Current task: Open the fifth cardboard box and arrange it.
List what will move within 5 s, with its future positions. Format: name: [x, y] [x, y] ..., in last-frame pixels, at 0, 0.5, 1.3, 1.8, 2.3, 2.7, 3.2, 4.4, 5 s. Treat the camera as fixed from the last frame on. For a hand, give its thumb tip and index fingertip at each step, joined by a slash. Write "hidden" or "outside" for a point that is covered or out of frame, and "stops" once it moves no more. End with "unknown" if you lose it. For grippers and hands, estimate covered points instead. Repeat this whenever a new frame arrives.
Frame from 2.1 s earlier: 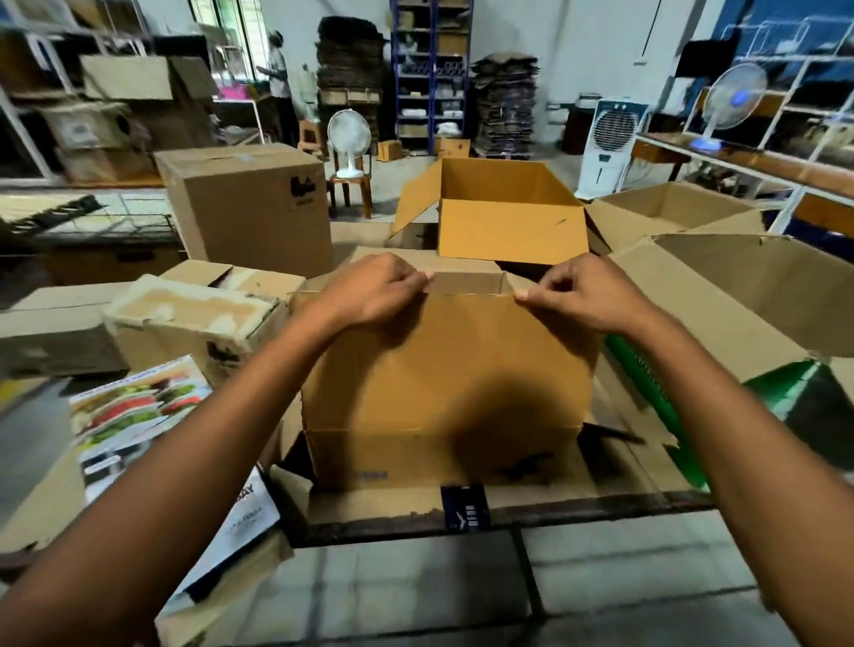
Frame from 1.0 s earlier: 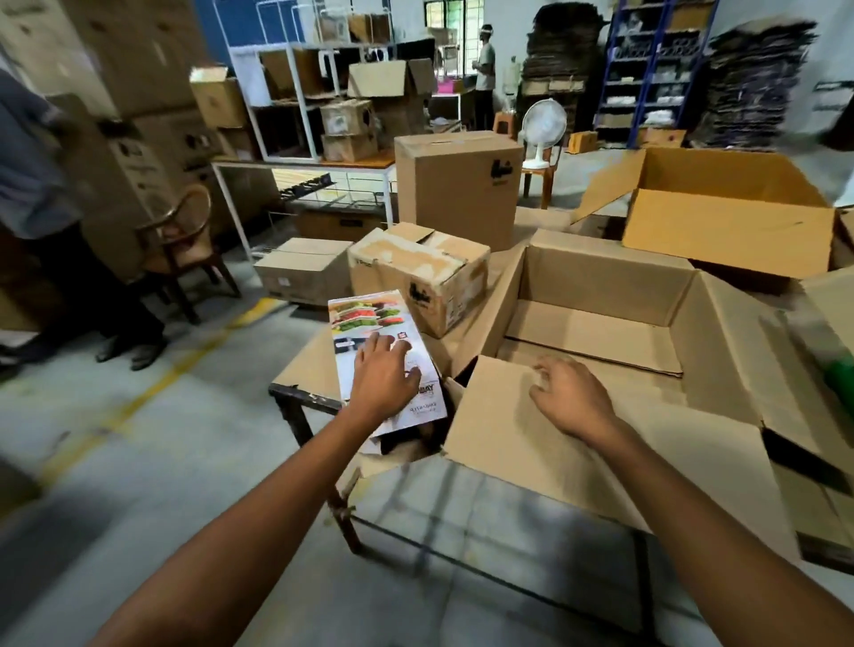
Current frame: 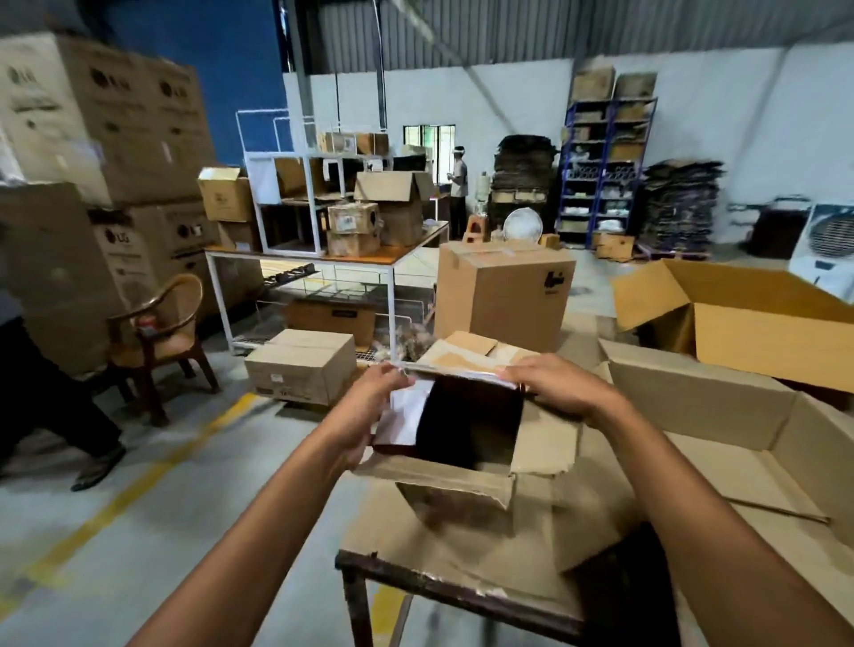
white printed Bombay containers box: [460, 447] [484, 449] [499, 458] [497, 468] [502, 481] [492, 472] stops
small brown box with torn tape marks: [474, 356] [474, 356] [474, 356] [474, 356] [474, 356] [474, 356] [474, 356] [474, 356] [460, 372]
left hand: [415, 379]/[411, 374] [456, 363]/[459, 364] [467, 387]/[455, 381] [459, 377]/[475, 366] [491, 431]/[465, 369] [487, 405]/[463, 365] [306, 375]/[308, 348] [415, 334]/[430, 326] [488, 348]/[496, 348]
right hand: [496, 369]/[504, 390] [528, 319]/[521, 355] [561, 344]/[565, 353] [540, 368]/[546, 390] [502, 444]/[500, 387] [506, 391]/[514, 389] [323, 379]/[343, 365] [412, 363]/[438, 363] [471, 361]/[497, 375]

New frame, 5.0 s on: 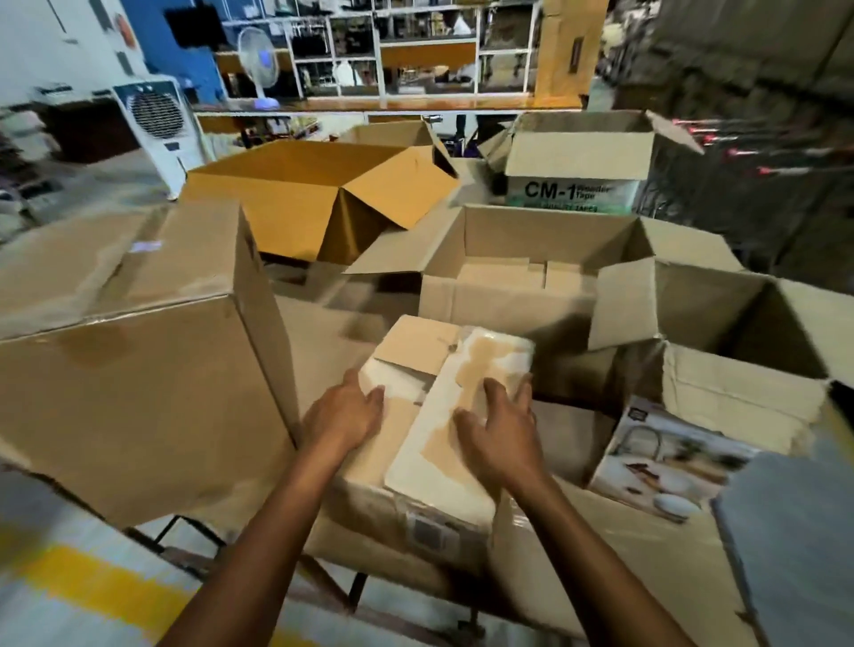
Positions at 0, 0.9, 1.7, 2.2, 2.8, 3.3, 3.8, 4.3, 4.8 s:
small brown box with torn tape marks: [430, 440] [438, 455] [430, 452] [429, 453] [429, 494] [441, 477] [440, 466] [444, 471] [443, 478]
left hand: [379, 384]/[355, 379] [408, 383]/[389, 405] [406, 389]/[390, 412] [376, 502]/[354, 510] [404, 531]/[364, 550] [431, 405]/[433, 386] [436, 360]/[428, 339] [423, 317]/[444, 323] [361, 410]/[345, 388]
right hand: [455, 404]/[484, 375] [533, 338]/[521, 336] [515, 388]/[503, 389] [472, 395]/[467, 398] [447, 504]/[487, 525] [464, 432]/[476, 424] [490, 416]/[482, 388] [517, 411]/[501, 384] [513, 394]/[526, 364]

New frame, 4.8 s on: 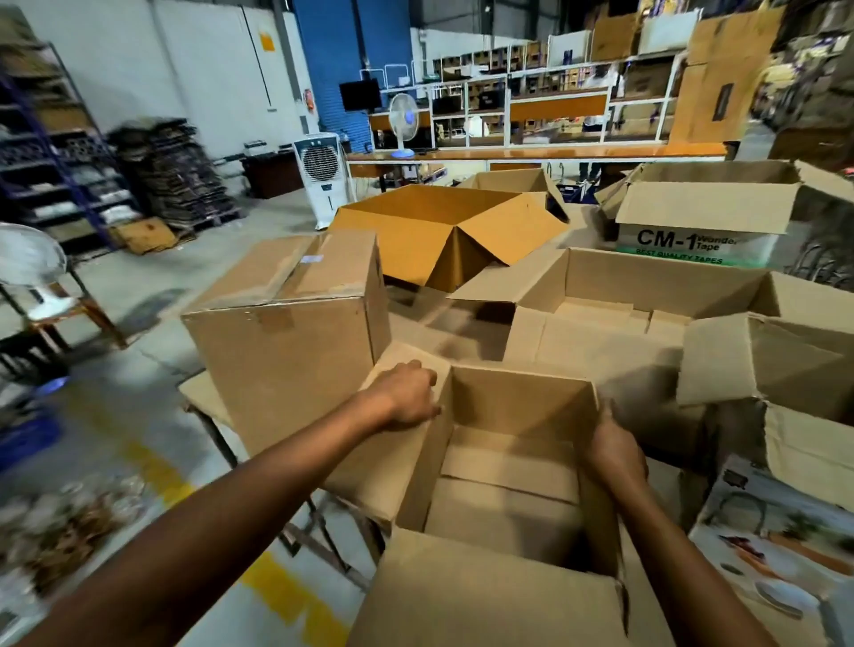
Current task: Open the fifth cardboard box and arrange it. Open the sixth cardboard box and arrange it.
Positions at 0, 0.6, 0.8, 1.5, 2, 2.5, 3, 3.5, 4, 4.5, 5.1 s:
small brown box with torn tape marks: [507, 487] [513, 483] [517, 484] [402, 439] stops
tall brown box with black logo: [296, 340] [296, 340] [296, 340] [296, 340] [296, 340] [296, 340] [296, 340] [279, 326] [213, 331] [182, 312] [234, 328]
left hand: [443, 404]/[434, 386] [442, 444]/[462, 424] [448, 437]/[449, 413] [113, 609]/[112, 561] outside [89, 379]/[91, 347] [219, 263]/[223, 237] [263, 243]/[270, 244] [205, 267]/[213, 272] [192, 272]/[206, 278] [213, 281]/[225, 305]
right hand: [585, 421]/[603, 396] [587, 477]/[623, 424] [579, 476]/[600, 428] [197, 623]/[220, 556] outside/[92, 586] [125, 372]/[149, 335] [243, 243]/[267, 226] [315, 271]/[343, 288] [238, 295]/[238, 301] [158, 228]/[189, 244] [220, 277]/[260, 289]

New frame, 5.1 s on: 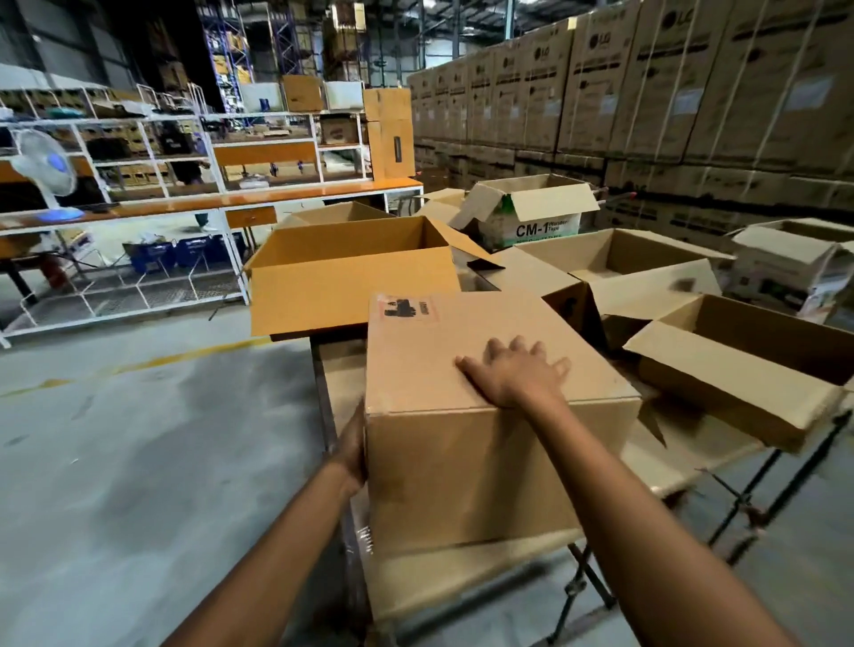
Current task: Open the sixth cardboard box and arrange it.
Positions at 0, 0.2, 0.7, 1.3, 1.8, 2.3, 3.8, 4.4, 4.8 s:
tall brown box with black logo: [487, 420] [484, 420] [484, 420] [516, 394] [463, 407] [528, 426] [535, 414] [535, 436] [515, 415]
left hand: [371, 390]/[402, 416] [379, 348]/[394, 352] [397, 367]/[388, 363] [398, 380]/[410, 400] [378, 275]/[401, 300] [433, 316]/[474, 344] [454, 262]/[465, 278] [504, 443]/[523, 383] [518, 384]/[489, 387]
right hand: [457, 356]/[490, 350] [458, 357]/[489, 355] [591, 370]/[597, 366] [580, 265]/[556, 259] [463, 291]/[493, 306] [555, 321]/[594, 337] [630, 261]/[658, 262] [640, 321]/[635, 336] [507, 330]/[514, 355]

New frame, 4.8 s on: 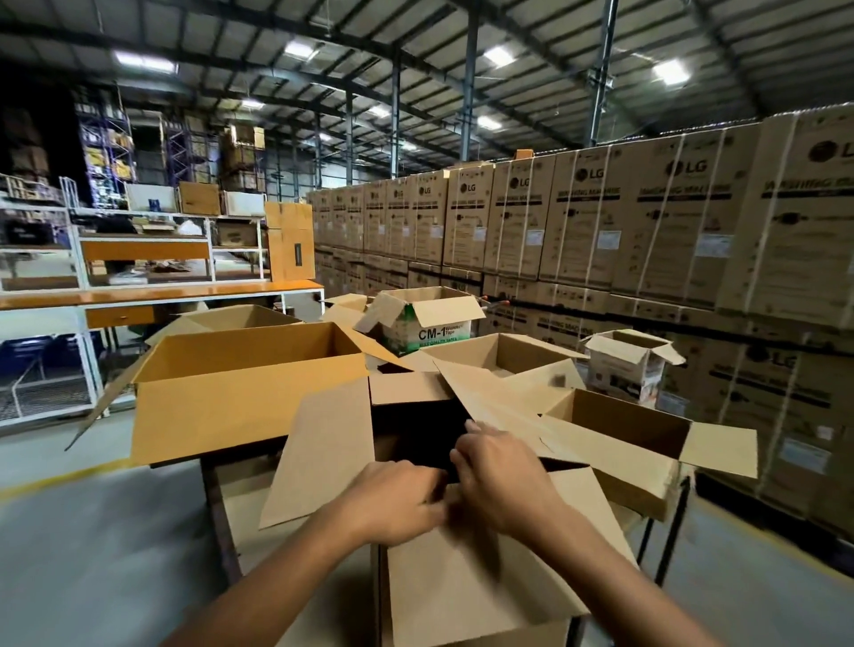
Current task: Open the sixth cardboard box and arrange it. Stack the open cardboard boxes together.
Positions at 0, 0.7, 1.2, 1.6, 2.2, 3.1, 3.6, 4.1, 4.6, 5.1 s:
tall brown box with black logo: [460, 527] [481, 508] [464, 471] [463, 464] [473, 474] [508, 527] [66, 291] stops
left hand: [460, 495]/[433, 502] [541, 462]/[548, 492] [458, 391]/[442, 376] [423, 377]/[407, 360] [396, 373]/[395, 381] [452, 450]/[423, 424] outside/[218, 623] outside outside [6, 401]/[9, 385]
right hand: [447, 447]/[455, 469] [547, 451]/[549, 441] [522, 417]/[519, 407] [534, 421]/[526, 403] [536, 413]/[518, 387] [535, 467]/[541, 452] outside/[363, 642] outside outside [63, 424]/[96, 396]

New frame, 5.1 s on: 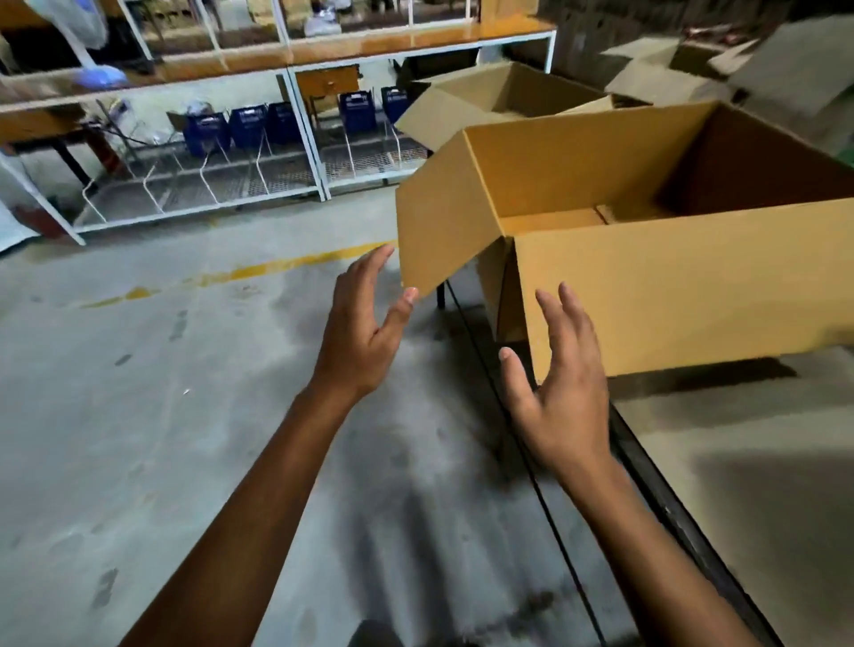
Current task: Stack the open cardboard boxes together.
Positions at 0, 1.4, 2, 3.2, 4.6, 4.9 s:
large orange cardboard box: [640, 240] [590, 242] [575, 228] [581, 204] [549, 251] [549, 251]
left hand: [409, 289]/[390, 247] [494, 136]/[512, 123] [474, 140]/[485, 147] [525, 127]/[542, 105] [464, 544]/[528, 541] outside
right hand: [509, 348]/[541, 292] [588, 207]/[628, 203] [560, 261]/[574, 257] [582, 184]/[638, 199] [419, 600]/outside outside

